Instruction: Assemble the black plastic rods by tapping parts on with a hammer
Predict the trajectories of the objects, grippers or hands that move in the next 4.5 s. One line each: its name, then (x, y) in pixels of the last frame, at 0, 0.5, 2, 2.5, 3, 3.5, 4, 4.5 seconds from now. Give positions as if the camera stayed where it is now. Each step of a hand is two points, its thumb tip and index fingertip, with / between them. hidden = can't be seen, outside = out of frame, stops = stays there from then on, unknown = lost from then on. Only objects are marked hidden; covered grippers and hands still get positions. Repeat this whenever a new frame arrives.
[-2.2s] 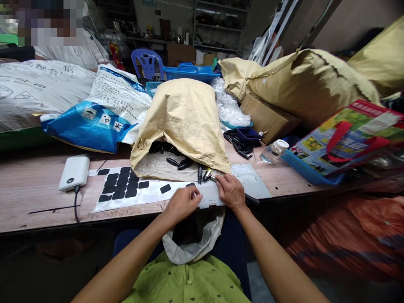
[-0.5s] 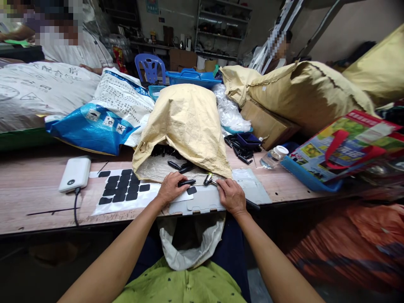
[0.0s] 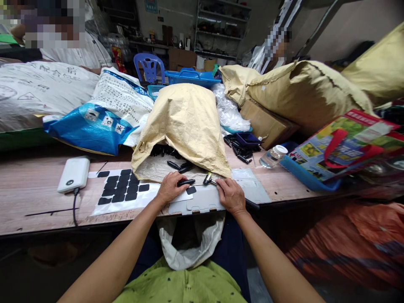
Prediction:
small hammer with black handle: (229, 191) (228, 191) (228, 191) (211, 193) (202, 195) (212, 190) (223, 187) (223, 186)
black plastic rod: (186, 183) (186, 183) (185, 182) (185, 182) (183, 181) (186, 181) (185, 182) (196, 236)
left hand: (188, 185)/(187, 181) (188, 185)/(187, 181) (187, 184)/(186, 180) (187, 184)/(185, 181) (187, 184)/(185, 182) (187, 184)/(186, 181) (187, 184)/(185, 182) (196, 238)/(196, 236)
right hand: (219, 186)/(216, 181) (219, 186)/(216, 181) (218, 186)/(216, 181) (206, 186)/(200, 178) (197, 189)/(190, 181) (205, 183)/(200, 175) (212, 183)/(208, 178) (212, 183)/(209, 178)

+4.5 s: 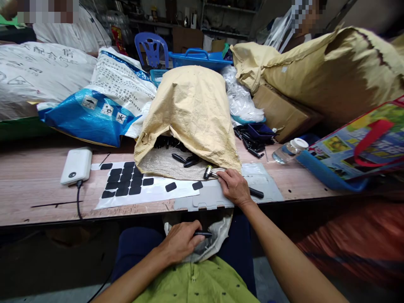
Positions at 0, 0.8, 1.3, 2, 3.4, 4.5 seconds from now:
small hammer with black handle: (232, 183) (233, 183) (234, 183) (211, 187) (230, 182) (232, 182)
black plastic rod: (179, 158) (179, 158) (189, 173) (190, 175) (197, 181) hidden
left hand: (202, 236)/(202, 233) (179, 161)/(181, 157) (184, 176)/(186, 172) (190, 178)/(190, 173) (195, 187)/(196, 185) (189, 167)/(187, 166)
right hand: (220, 178)/(217, 174) (221, 179)/(217, 174) (220, 178)/(218, 174) (205, 180)/(199, 170) (218, 176)/(214, 170) (219, 176)/(215, 170)

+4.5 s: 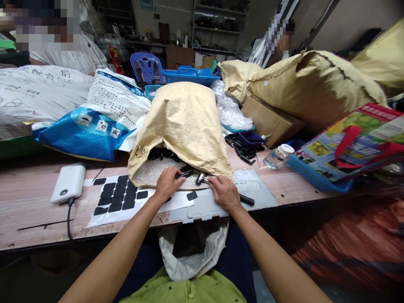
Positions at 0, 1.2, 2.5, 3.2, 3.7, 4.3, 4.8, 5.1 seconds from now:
small hammer with black handle: (225, 189) (205, 193) (223, 189) (224, 190) (224, 190) (200, 192) (202, 191) (211, 189)
black plastic rod: (185, 174) (184, 181) (191, 242) hidden hidden hidden hidden hidden
black plastic rod: (186, 167) (186, 167) (186, 167) (182, 167) (180, 181) stops
left hand: (183, 177)/(181, 176) (183, 184)/(182, 181) (187, 247)/(187, 245) (185, 170)/(183, 166) (179, 183)/(177, 180) stops
right hand: (212, 184)/(208, 179) (197, 186)/(191, 178) (211, 185)/(207, 179) (211, 185)/(207, 180) (211, 185)/(207, 180) (193, 185)/(186, 177) (194, 186)/(188, 178) (202, 182)/(196, 176)

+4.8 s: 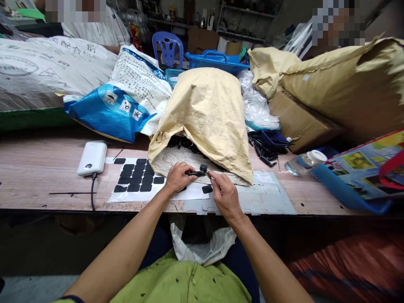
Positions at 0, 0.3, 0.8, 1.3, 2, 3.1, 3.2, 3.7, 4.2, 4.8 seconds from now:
small hammer with black handle: (220, 188) (230, 186) (237, 187) (238, 187) (238, 187) (237, 187) (238, 187) (238, 188) (213, 189) (224, 186)
black plastic rod: (196, 173) (197, 173) (197, 174) (197, 173) (215, 220) hidden hidden hidden hidden hidden
black plastic rod: hidden hidden hidden hidden hidden (214, 162) (208, 166) (195, 178) stops
left hand: (195, 176)/(195, 173) (195, 176)/(195, 173) (195, 176)/(195, 173) (196, 176)/(195, 173) (206, 215)/(208, 214) (211, 166)/(213, 165) (204, 168)/(206, 165) (196, 180)/(196, 175) stops
right hand: (213, 181)/(207, 172) (221, 178)/(215, 171) (225, 182)/(221, 176) (225, 181)/(222, 177) (225, 181)/(222, 177) (225, 181)/(222, 177) (225, 181)/(222, 177) (225, 181)/(221, 177) (205, 182)/(199, 172) (216, 178)/(211, 170)

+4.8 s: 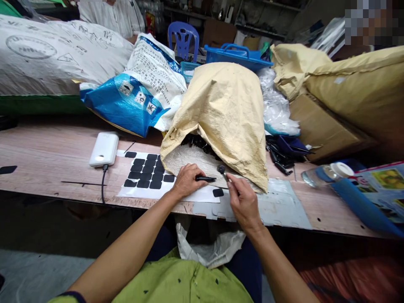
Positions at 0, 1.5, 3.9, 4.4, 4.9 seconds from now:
small hammer with black handle: (238, 193) (251, 194) stops
white woven sack: (209, 247) (202, 241) (199, 237) (194, 241) (189, 243)
left hand: (207, 183)/(205, 178) (161, 217)/(157, 220) unknown
right hand: (230, 183)/(225, 174) (239, 185)/(234, 177) (239, 191)/(235, 177) (233, 266)/(210, 244) (223, 258)/(219, 257)

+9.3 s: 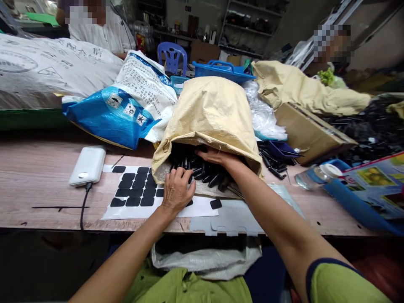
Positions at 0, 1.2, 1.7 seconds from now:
small hammer with black handle: hidden (248, 229) (227, 233)
bunch of black plastic rods: (201, 168) (192, 166) (192, 166)
left hand: (194, 181)/(194, 173) (199, 211)/(200, 204) (199, 210)/(200, 204)

